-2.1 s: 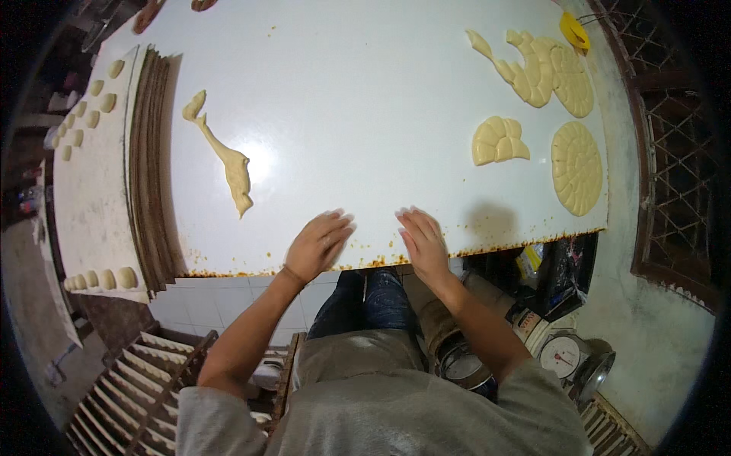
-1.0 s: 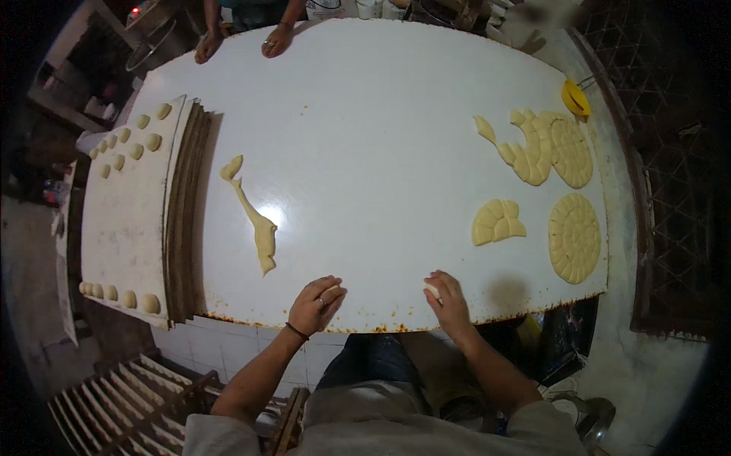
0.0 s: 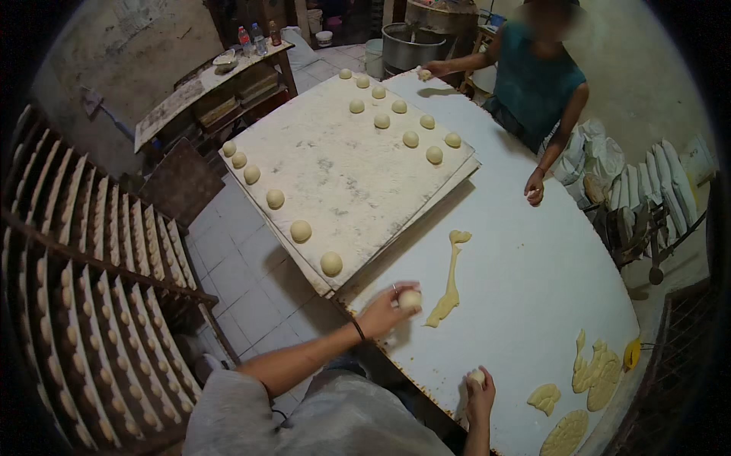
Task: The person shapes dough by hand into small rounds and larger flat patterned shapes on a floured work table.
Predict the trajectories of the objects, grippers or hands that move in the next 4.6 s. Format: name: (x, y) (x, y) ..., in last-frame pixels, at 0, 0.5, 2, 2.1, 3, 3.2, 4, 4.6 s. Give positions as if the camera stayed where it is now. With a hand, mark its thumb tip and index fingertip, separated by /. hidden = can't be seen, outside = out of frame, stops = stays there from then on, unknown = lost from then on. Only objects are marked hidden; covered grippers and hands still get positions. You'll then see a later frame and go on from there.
small dough ball: (410, 300) (332, 200) (327, 204) stops
small dough ball: (476, 377) (361, 223) stops
small dough ball: hidden hidden (551, 390) (525, 386) (418, 370) hidden hidden hidden
small dough ball: hidden hidden (561, 401) (540, 405) (475, 419) hidden hidden hidden
left hand: (416, 309)/(415, 289) (334, 209)/(335, 188) (513, 402)/(517, 384) (507, 399)/(511, 383) (427, 370)/(436, 368) (462, 371)/(472, 366) (444, 376)/(451, 372) (467, 370)/(474, 365)
right hand: (469, 380)/(478, 368) (354, 234)/(369, 210) (545, 402)/(552, 385) (534, 406)/(543, 386) (466, 412)/(473, 405) (475, 395)/(487, 387) (469, 409)/(479, 402) (481, 397)/(490, 390)

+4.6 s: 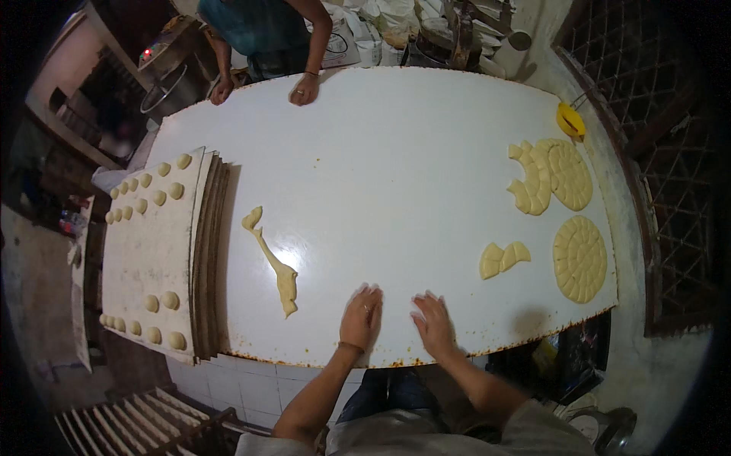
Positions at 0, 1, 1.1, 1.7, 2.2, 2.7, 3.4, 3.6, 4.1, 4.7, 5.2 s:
small dough ball: (170, 300) (170, 300) (170, 300) (170, 300) (170, 300) (170, 300) (260, 304) (269, 305) (171, 304) stops
small dough ball: hidden hidden (449, 313) (324, 305) (128, 296) stops
small dough ball: hidden hidden hidden hidden hidden hidden hidden hidden hidden (507, 256) (531, 286)
left hand: (373, 310)/(375, 301) (363, 311)/(360, 302) (362, 325)/(360, 316) (122, 295)/(114, 290) (57, 370)/(51, 325) (93, 396)/(124, 370) outside/(232, 420) (302, 413)/(303, 409) (312, 416)/(314, 410) (391, 353)/(392, 345) (485, 271)/(479, 257)
right hand: (421, 317)/(424, 302) (435, 305)/(436, 292) (440, 314)/(441, 304) (309, 314)/(317, 295) (129, 301)/(121, 287) (293, 309)/(297, 280) (264, 314)/(259, 307) (277, 305)/(274, 297) (179, 307)/(175, 284) (506, 265)/(512, 242) (519, 294)/(525, 283)

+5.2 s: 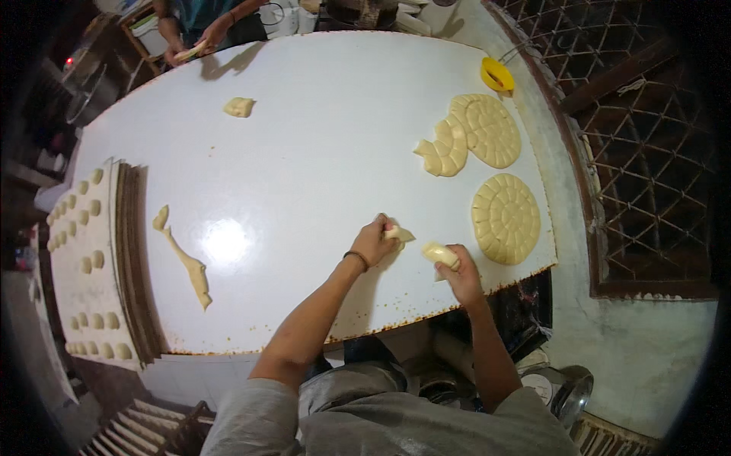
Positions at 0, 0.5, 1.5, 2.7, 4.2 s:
small dough ball: (397, 235) (238, 313) hidden hidden (59, 315)
small dough ball: (440, 255) (347, 291) (351, 310) hidden (56, 325)
left hand: (390, 241)/(383, 227) (254, 313)/(249, 305) (257, 321)/(258, 313) (263, 286)/(259, 277) (80, 360)/(80, 358)
right hand: (426, 264)/(434, 252) (330, 297)/(331, 284) (332, 310)/(331, 296) (314, 286)/(313, 274) (66, 325)/(59, 313)

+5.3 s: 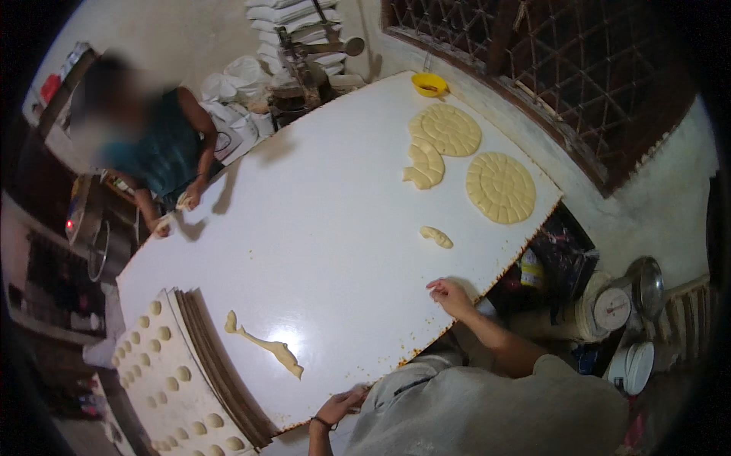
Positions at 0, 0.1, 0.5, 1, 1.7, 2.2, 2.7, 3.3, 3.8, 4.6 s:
crescent of scored dough: (426, 165) (426, 165) (426, 165) (420, 159) (260, 239) (256, 244) stops
round scored dough disc: (448, 130) (448, 130) (448, 130) (448, 130) (448, 130) (448, 130) (433, 131) (425, 127) (302, 202) (302, 202)
left hand: (355, 394)/(360, 395) (358, 385)/(362, 386) (413, 219)/(405, 217) (425, 184)/(412, 177) (268, 267)/(246, 269) (349, 191)/(343, 188) (420, 116)/(404, 118) (406, 115)/(393, 112) (277, 191)/(259, 195) (475, 158)/(458, 155)
right hand: (432, 294)/(429, 288) (434, 283)/(431, 276) (453, 175)/(454, 172) (410, 155)/(413, 150) (267, 219)/(272, 210) (459, 126)/(460, 124) (444, 99)/(435, 105) (434, 119)/(416, 130) (312, 165)/(305, 149) (509, 149)/(500, 155)

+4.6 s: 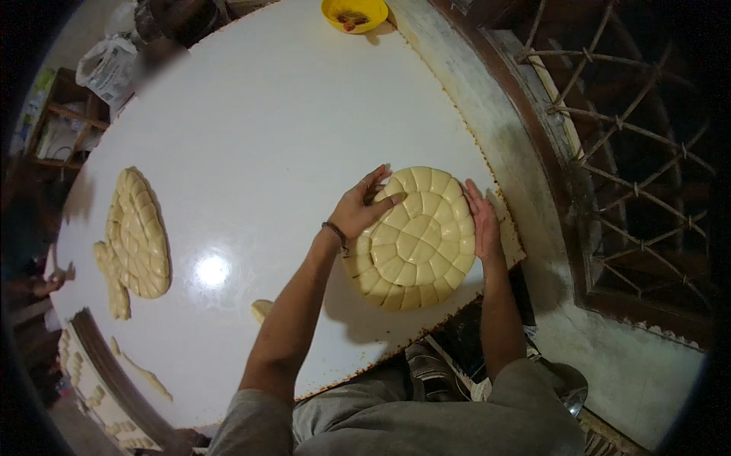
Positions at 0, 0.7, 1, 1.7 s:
small oblong dough piece: (262, 309) (262, 309) (262, 309) (282, 306)
round scored dough disc: (411, 238) (408, 304) (178, 223) (207, 194)
left hand: (399, 203)/(382, 173) (310, 409)/(333, 316) (68, 268)/(75, 171) (242, 415)/(243, 409)
right hand: (478, 195)/(464, 183) (398, 238)/(360, 223) (187, 135)/(195, 110) (298, 300)/(284, 282)

